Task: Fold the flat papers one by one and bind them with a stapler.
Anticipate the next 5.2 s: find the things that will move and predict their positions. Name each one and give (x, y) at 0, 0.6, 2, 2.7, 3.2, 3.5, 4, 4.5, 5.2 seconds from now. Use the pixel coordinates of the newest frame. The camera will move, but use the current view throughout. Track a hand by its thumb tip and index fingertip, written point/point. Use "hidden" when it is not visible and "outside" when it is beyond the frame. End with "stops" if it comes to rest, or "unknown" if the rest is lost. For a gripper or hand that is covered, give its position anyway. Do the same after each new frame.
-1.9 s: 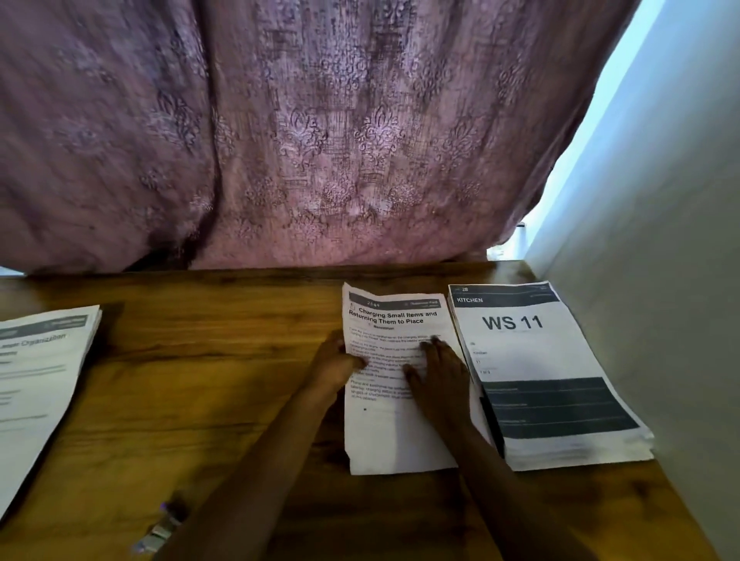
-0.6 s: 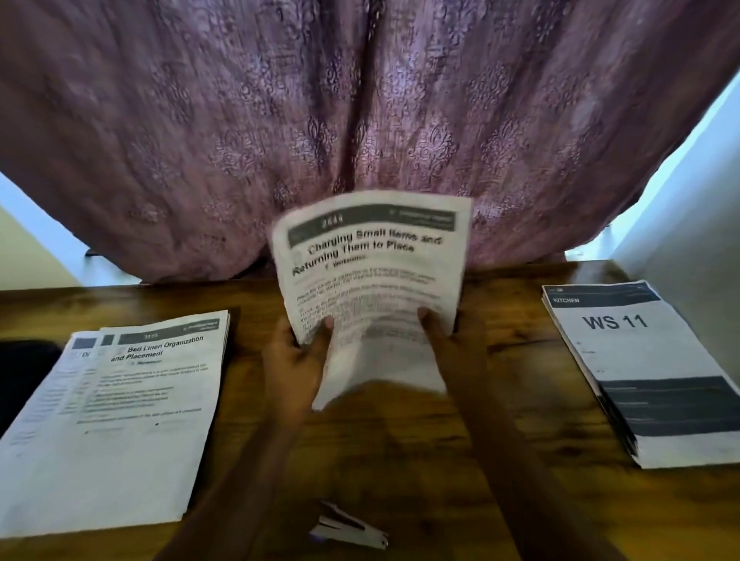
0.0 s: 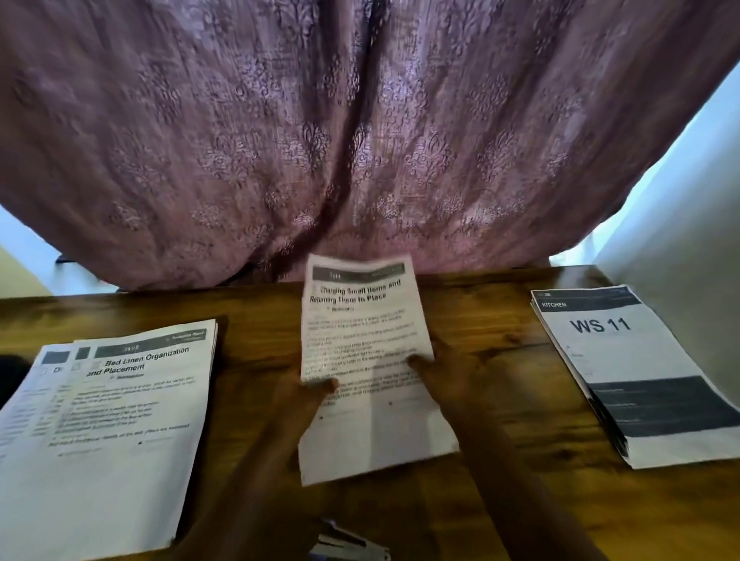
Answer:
"Charging Small Items" printed sheets: (370, 364) (373, 401) (374, 405) (374, 396) (374, 386) (364, 360) (357, 310) (357, 331) (359, 383)
left hand: (338, 378)/(331, 357) (351, 365)/(337, 333) (349, 365)/(344, 332) (330, 359)/(324, 322) (345, 314)/(330, 268) (313, 316)/(316, 304) (284, 335)/(276, 317) (309, 387)/(298, 386) (288, 436)/(283, 428)
right hand: (408, 354)/(410, 335) (406, 374)/(423, 333) (393, 339)/(400, 306) (397, 351)/(404, 321) (396, 314)/(389, 307) (407, 309)/(405, 299) (436, 322)/(439, 311) (411, 371)/(416, 355) (421, 370)/(432, 350)

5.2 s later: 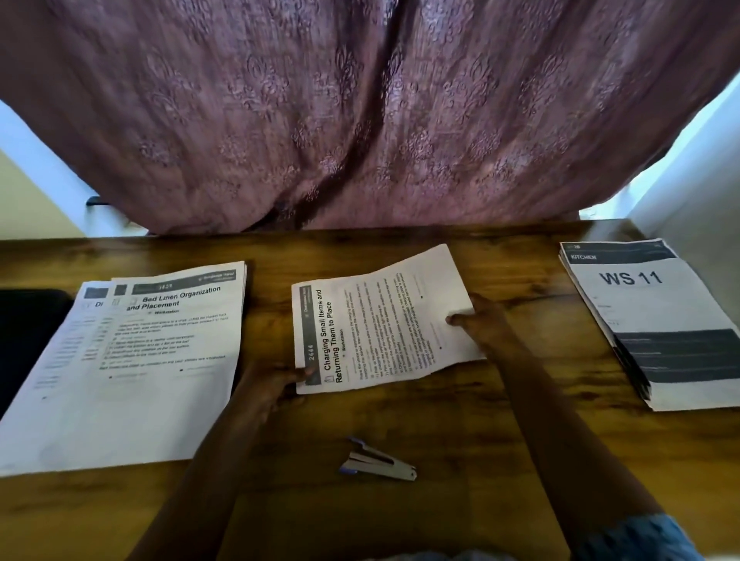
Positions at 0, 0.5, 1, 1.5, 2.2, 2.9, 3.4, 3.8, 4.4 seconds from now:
"Charging Small Items" printed sheets: (384, 324) (381, 328) (374, 328) (373, 338) (380, 335) (382, 338) (392, 328) (325, 284) (215, 357)
small white and blue stapler: (378, 463) (367, 461) (350, 419) (344, 398) (357, 432) (346, 409) (385, 412) (404, 418) (404, 418)
left hand: (317, 368)/(311, 362) (315, 370)/(311, 370) (315, 378)/(312, 376) (318, 391)/(315, 392) (319, 391)/(318, 396) (319, 383)/(315, 381) (330, 366)/(319, 346) (232, 274)/(227, 259) (146, 354)/(136, 350)
right hand: (445, 314)/(456, 296) (364, 491)/(366, 415) (340, 432)/(347, 401) (332, 407)/(348, 390) (303, 359)/(322, 315) (336, 416)/(351, 403) (374, 401)/(387, 385) (343, 239)/(362, 194) (266, 314)/(267, 310)

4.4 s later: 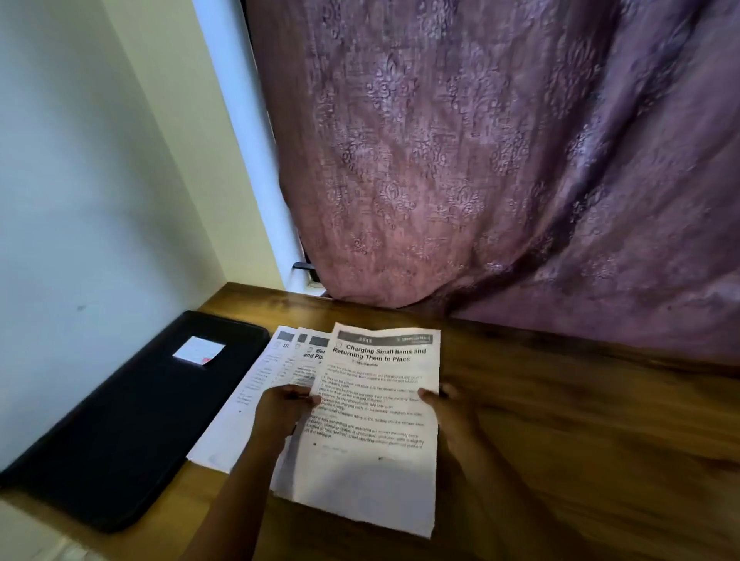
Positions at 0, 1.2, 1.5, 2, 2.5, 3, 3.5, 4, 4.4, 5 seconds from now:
"Charging Small Items" printed sheets: (370, 422) (353, 410) stops
"WS 11" paper stack: outside outside outside outside outside (698, 406) (614, 370) (600, 390) (576, 455) (569, 493)
left hand: (320, 401)/(316, 396) (560, 427)/(547, 398) outside outside outside (645, 420)/(631, 401) (601, 412)/(568, 420) (550, 424)/(539, 397) (540, 466)/(537, 457) (579, 431)/(549, 391)
right hand: (417, 393)/(418, 390) (670, 435)/(683, 420) outside outside outside outside (667, 402)/(660, 416) (654, 417)/(667, 401) (631, 465)/(648, 455) (631, 486)/(669, 460)

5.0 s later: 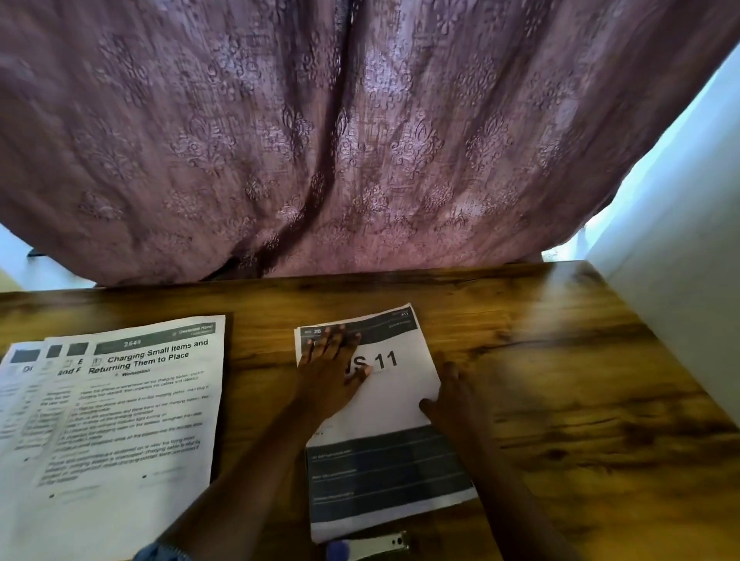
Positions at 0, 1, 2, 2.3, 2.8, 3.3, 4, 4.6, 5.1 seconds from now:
left hand: (372, 362)/(357, 329) (363, 356)/(356, 328) (359, 361)/(353, 328) (357, 360)/(353, 327) (359, 361)/(354, 328) (358, 353)/(352, 326) (356, 358)/(353, 326) stops
right hand: (418, 393)/(444, 360) (379, 356)/(373, 336) (394, 343)/(399, 314) (399, 335)/(416, 306) (387, 349)/(383, 332) (401, 340)/(413, 306) (388, 344)/(393, 314) (374, 370)/(364, 357) (398, 332)/(415, 311)

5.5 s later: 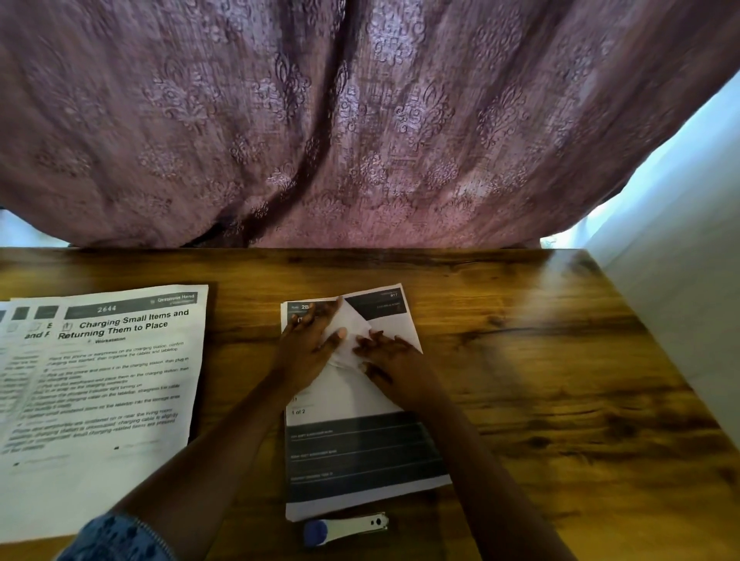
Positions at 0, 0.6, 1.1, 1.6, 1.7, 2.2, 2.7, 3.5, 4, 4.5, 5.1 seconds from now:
"WS 11" paper stack: (358, 399) (360, 401) (360, 399) (363, 399) (363, 399) (360, 398) (363, 399) (362, 400) (365, 400) (354, 402) (359, 337)
left hand: (347, 327)/(339, 298) (346, 342)/(343, 308) (343, 324)/(334, 294) (345, 340)/(342, 305) (346, 340)/(341, 306) (346, 325)/(340, 296) (344, 342)/(342, 307) (333, 318)/(332, 303) (345, 340)/(342, 306) (321, 313)/(326, 294) (325, 296)/(319, 284)
right hand: (364, 361)/(355, 336) (386, 320)/(402, 298) (363, 369)/(350, 335) (380, 329)/(386, 296) (380, 325)/(385, 297) (353, 368)/(341, 346) (377, 328)/(383, 297) (372, 342)/(364, 322) (390, 305)/(405, 292) (352, 363)/(365, 323) (411, 290)/(416, 283)

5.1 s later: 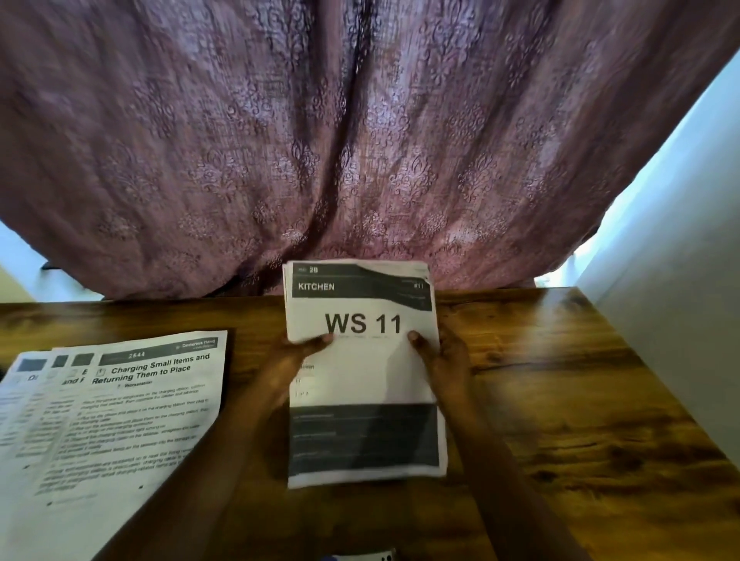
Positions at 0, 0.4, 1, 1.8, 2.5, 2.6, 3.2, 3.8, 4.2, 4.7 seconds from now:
"WS 11" paper stack: (364, 372) (364, 330) (336, 320) (361, 334) (382, 322) (384, 351) (392, 401) (393, 404) (394, 402) (396, 397)
left hand: (333, 336)/(327, 325) (339, 354)/(336, 368) (333, 351)/(320, 339) (323, 390)/(312, 392) (321, 363)/(308, 359) (327, 386)/(315, 376) (314, 436)/(322, 442) (316, 448)/(314, 444) (314, 447)/(313, 436) (316, 445)/(301, 424)
right hand: (409, 328)/(414, 321) (394, 353)/(396, 345) (402, 355)/(412, 350) (420, 386)/(422, 375) (456, 344)/(463, 332) (463, 348)/(464, 334) (457, 385)/(467, 364) (458, 390)/(463, 366) (458, 390)/(463, 368) (340, 432)/(349, 387)

